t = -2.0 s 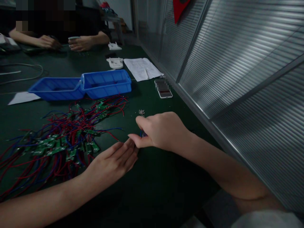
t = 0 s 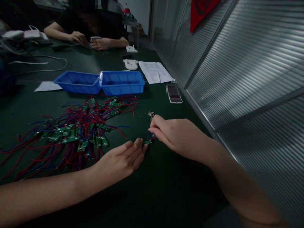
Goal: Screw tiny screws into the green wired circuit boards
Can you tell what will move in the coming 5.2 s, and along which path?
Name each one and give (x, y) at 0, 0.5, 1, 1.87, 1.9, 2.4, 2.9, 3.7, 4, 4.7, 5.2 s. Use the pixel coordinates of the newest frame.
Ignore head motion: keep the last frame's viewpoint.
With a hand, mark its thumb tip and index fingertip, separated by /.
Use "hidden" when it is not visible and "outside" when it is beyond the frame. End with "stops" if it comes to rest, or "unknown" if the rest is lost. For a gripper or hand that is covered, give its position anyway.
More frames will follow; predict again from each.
left hand: (134, 158)/(146, 150) (136, 158)/(145, 151) (136, 158)/(144, 152) (136, 157)/(146, 149) (136, 157)/(145, 150) (139, 154)/(148, 147) (143, 148)/(142, 144) stops
right hand: (153, 131)/(156, 128) (154, 134)/(153, 130) (154, 134)/(153, 130) (149, 132)/(158, 129) (147, 134)/(158, 130) (148, 134)/(154, 130) (151, 132)/(151, 128) (149, 138)/(160, 134) (152, 135)/(154, 132) (147, 133)/(161, 130) (148, 135)/(158, 131)

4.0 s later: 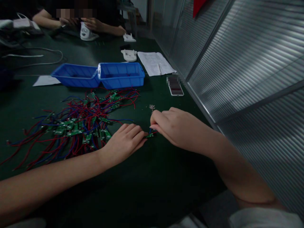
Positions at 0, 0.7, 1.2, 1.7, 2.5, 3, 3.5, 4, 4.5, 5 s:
purple-handled screwdriver: hidden hidden hidden (154, 124) (159, 129) (158, 129) (158, 130) (167, 122) (181, 118) (178, 124)
right hand: (154, 126)/(156, 124) (149, 125)/(163, 122) (150, 127)/(160, 123) (149, 125)/(154, 121) (149, 129)/(163, 125) (149, 124)/(162, 123) (146, 130)/(158, 125) (156, 119)/(169, 128) (189, 113)/(186, 124) (187, 118)/(184, 130)

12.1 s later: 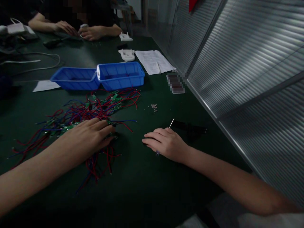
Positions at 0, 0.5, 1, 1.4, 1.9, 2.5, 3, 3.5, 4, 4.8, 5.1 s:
purple-handled screwdriver: (165, 137) (168, 139) (171, 135) (171, 136) (173, 135) (173, 135) (171, 137) (168, 138) stops
green circuit board with red and blue wires: hidden hidden hidden (117, 137) (149, 135) (149, 137) (148, 139) (148, 139) (147, 140) hidden hidden
left hand: (110, 137)/(115, 134) (115, 132)/(115, 133) unknown
right hand: (152, 146)/(144, 141) (153, 148)/(147, 142) (158, 141)/(153, 135) (155, 143)/(151, 134) (155, 140)/(153, 131) (158, 139)/(154, 136) (158, 141)/(155, 140) (155, 142)/(154, 141) (154, 143)/(153, 142) (154, 142)/(152, 138) (155, 142)/(151, 137)

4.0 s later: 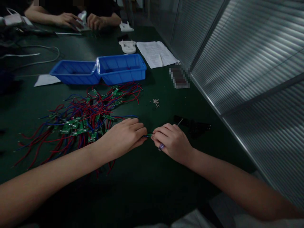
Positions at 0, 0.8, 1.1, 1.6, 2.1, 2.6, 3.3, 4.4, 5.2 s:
green circuit board with red and blue wires: (149, 136) hidden hidden (155, 134) (154, 136) stops
black plastic strip: (150, 137) (150, 136) (150, 136) (158, 131) (157, 134) stops
left hand: (146, 140)/(143, 137) (150, 140)/(148, 135) (152, 138)/(149, 137) (145, 107)/(145, 102) (150, 105)/(150, 105) (152, 105)/(151, 102) (151, 104)/(150, 103) (158, 100)/(156, 101) (157, 104)/(159, 102)
right hand: (156, 139)/(155, 138) (156, 138)/(153, 134) (157, 138)/(153, 133) (160, 134)/(156, 131) (159, 137)/(155, 132) stops

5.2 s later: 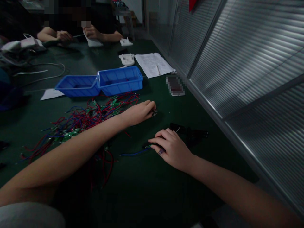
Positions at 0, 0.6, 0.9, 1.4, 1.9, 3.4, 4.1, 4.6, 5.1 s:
green circuit board with red and blue wires: (148, 147) (147, 147) (147, 147) (148, 143) (147, 143) (150, 141) (147, 141) (148, 140) (148, 142)
black plastic strip: (152, 144) (152, 144) (152, 144) (155, 142) (157, 142) (159, 142) (158, 142) stops
left hand: (153, 113)/(155, 110) (153, 112)/(153, 112) (156, 113)/(157, 115) (147, 119)/(148, 121) (152, 117)/(151, 121) (147, 146)/(148, 141) (146, 145)/(148, 139) (145, 142)/(145, 140) (145, 142)/(144, 141)

